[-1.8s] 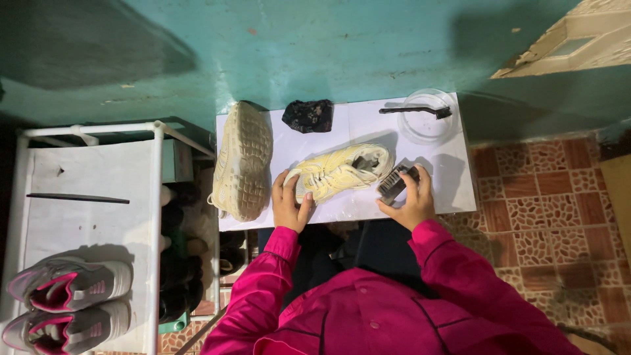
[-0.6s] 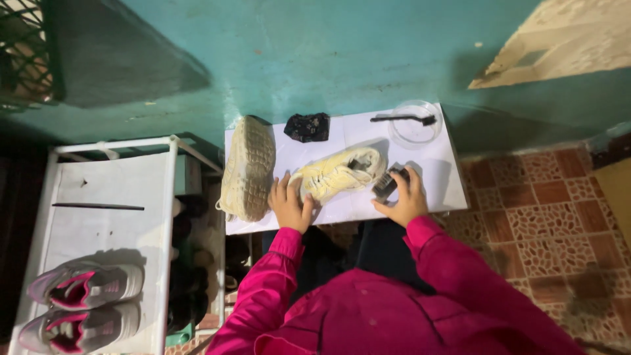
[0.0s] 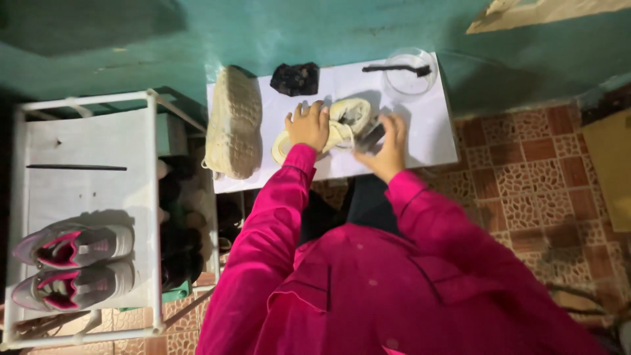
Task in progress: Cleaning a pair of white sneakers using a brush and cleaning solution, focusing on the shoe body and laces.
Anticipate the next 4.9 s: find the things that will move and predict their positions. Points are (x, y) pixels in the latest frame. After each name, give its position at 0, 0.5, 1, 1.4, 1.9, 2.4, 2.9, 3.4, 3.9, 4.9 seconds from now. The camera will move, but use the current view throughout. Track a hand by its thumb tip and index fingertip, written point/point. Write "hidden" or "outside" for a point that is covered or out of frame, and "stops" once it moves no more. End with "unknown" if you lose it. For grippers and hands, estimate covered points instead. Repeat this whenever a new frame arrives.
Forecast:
cream-white sneaker: (331, 128) (332, 126) (331, 126) (332, 124) (334, 127) (332, 125) (331, 123) (315, 129) (332, 124) (328, 125)
dark block scrub brush: (370, 136) (355, 143) (370, 117) (388, 102) (386, 123) (367, 134) (369, 134) (385, 122) (388, 118) (400, 143)
left hand: (327, 110)/(322, 105) (326, 109)/(324, 107) (326, 111)/(324, 108) (323, 109)/(323, 107) (323, 109)/(321, 109) (323, 108)/(321, 108) (320, 108)/(319, 96) (356, 129)/(356, 123) (329, 96)/(329, 99) (298, 176)/(292, 142)
right hand: (356, 152)/(382, 116) (337, 157)/(363, 124) (350, 131)/(385, 100) (372, 109)/(406, 88) (366, 136)/(403, 111) (350, 152)/(372, 121) (350, 150)/(367, 125) (370, 134)/(402, 111) (374, 129)/(406, 109) (405, 132)/(409, 130)

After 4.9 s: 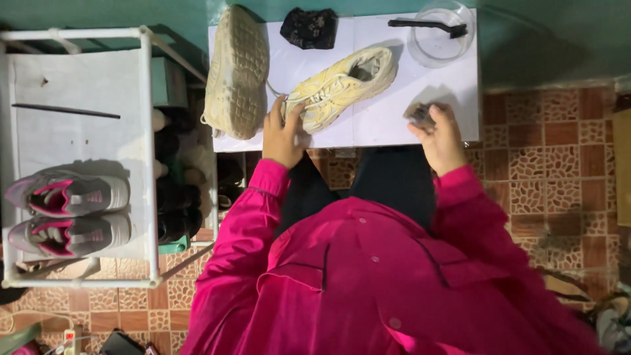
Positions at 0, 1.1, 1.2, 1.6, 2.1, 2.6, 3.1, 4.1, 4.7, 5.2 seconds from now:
cream-white sneaker: (343, 87) (324, 71) (326, 71) (332, 79) (328, 73) (325, 78) (331, 64) (343, 80) (355, 98) (350, 104)
dark block scrub brush: (422, 115) (444, 103) (440, 102) (368, 96) (341, 96) (353, 67) (332, 91) (447, 90) (443, 94) (435, 97)
left hand: (305, 141)/(302, 103) (315, 122)/(295, 109) (318, 125)/(299, 111) (327, 134)/(311, 114) (324, 134)/(313, 109) (325, 135)/(311, 111) (325, 134)/(311, 110) (325, 138)/(316, 112) (315, 133)/(318, 117) (291, 124)/(300, 106)
right hand: (430, 104)/(434, 101) (452, 97)/(463, 85) (441, 100)/(457, 86) (348, 124)/(378, 67) (327, 119)/(336, 69) (338, 87)/(345, 55) (310, 118)/(305, 94) (476, 77)/(471, 76) (475, 94)/(477, 79) (463, 94)/(469, 81)

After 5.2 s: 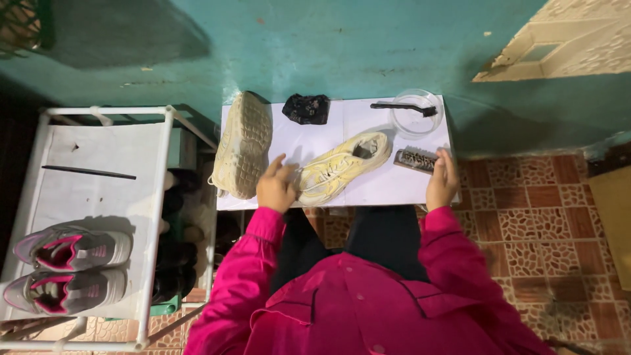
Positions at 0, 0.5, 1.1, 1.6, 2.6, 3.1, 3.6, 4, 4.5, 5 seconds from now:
cream-white sneaker: (341, 168) (341, 168) (341, 168) (346, 160) (306, 143) (306, 143) (302, 142) (302, 142) (252, 152) (249, 147)
cream-white sneaker: (242, 145) (242, 145) (242, 145) (242, 145) (242, 145) (244, 144) (240, 145) (237, 146) (172, 182) (302, 165)
black floral cloth: (306, 108) (308, 110) (367, 167) (405, 206) (426, 202) (344, 193) (326, 181) (328, 180) (285, 183) (352, 173)
left hand: (289, 182)/(298, 167) (298, 123)/(297, 110) (355, 187)/(352, 171) (352, 186)/(351, 176) (215, 145)/(203, 143) (215, 141)/(211, 146) (217, 144)/(219, 155) (234, 148)/(228, 148) (162, 205)/(163, 207) (290, 172)/(291, 167)
right hand: (440, 158)/(444, 148) (431, 163)/(439, 154) (380, 196)/(393, 173) (407, 206)/(406, 201) (423, 208)/(431, 206) (325, 176)/(336, 156) (296, 162)/(317, 139) (300, 161)/(319, 141) (253, 167)/(267, 151) (339, 161)/(347, 148)

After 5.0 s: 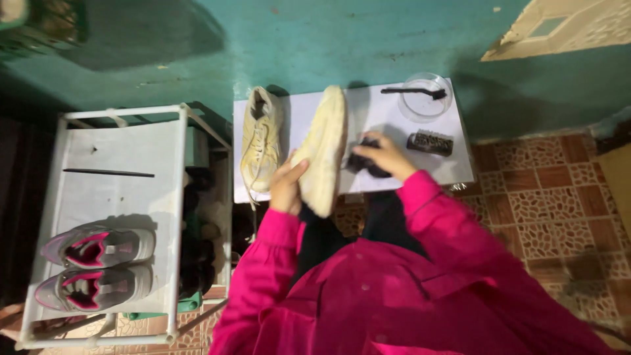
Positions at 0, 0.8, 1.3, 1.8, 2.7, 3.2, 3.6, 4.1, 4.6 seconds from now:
cream-white sneaker: (321, 150) (352, 135) stops
black floral cloth: (367, 159) (395, 163) (390, 168) (387, 184) (390, 187) (367, 182) (372, 183) (398, 172) (381, 180)
left hand: (308, 160)/(307, 156) (306, 181)/(304, 175) (303, 185)/(302, 177) (394, 215)/(363, 159) (387, 220)/(374, 173) (369, 189)/(370, 170) (388, 215)/(387, 193) (379, 208)/(372, 187) (342, 181)/(346, 173)
right hand: (353, 147)/(360, 135) (382, 179)/(389, 159) (396, 176)/(400, 167) (394, 200)/(394, 197) (411, 167)/(408, 152) (387, 186)/(395, 168) (384, 188)/(395, 186) (408, 183)/(414, 192) (425, 176)/(431, 179)

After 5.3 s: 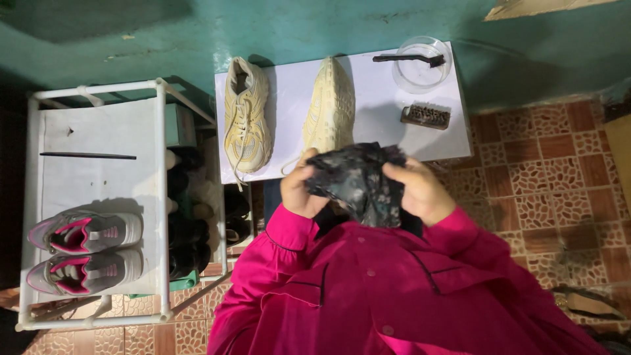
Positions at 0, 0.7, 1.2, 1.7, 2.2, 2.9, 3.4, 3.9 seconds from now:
black floral cloth: (359, 180) (373, 166) (350, 187) (386, 183) (388, 156) (367, 166) (384, 161) (380, 174)
left hand: (313, 170)/(313, 169) (264, 169)/(294, 139) (288, 150)/(342, 135) (360, 192)/(318, 133) (359, 180)/(356, 166) (370, 172)/(371, 157) (373, 183)/(356, 146) (352, 166)/(353, 152)
right hand: (384, 165)/(379, 160) (494, 107)/(458, 94) (396, 188)/(388, 132) (396, 170)/(400, 168) (411, 130)/(409, 145) (391, 164)/(395, 114) (382, 148)/(385, 142) (362, 160)/(367, 159)

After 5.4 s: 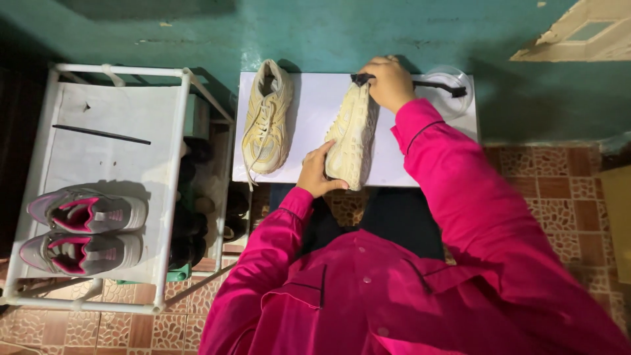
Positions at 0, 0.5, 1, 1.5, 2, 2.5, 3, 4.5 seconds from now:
black floral cloth: (363, 79) (359, 79) (363, 85) (355, 120) (378, 158) (389, 127) (355, 129) (356, 160)
left hand: (348, 189)/(333, 140) (346, 185)/(339, 140) (346, 186)/(340, 141) (348, 187)/(341, 140) (349, 187)/(342, 143) (349, 185)/(342, 141) (350, 185)/(341, 141) (350, 184)/(345, 146)
right hand: (377, 78)/(359, 76) (375, 84)/(357, 75) (376, 92)/(359, 87) (366, 123)/(352, 124) (369, 147)/(361, 132) (376, 117)/(368, 104) (362, 128)/(351, 122) (367, 165)/(349, 163)

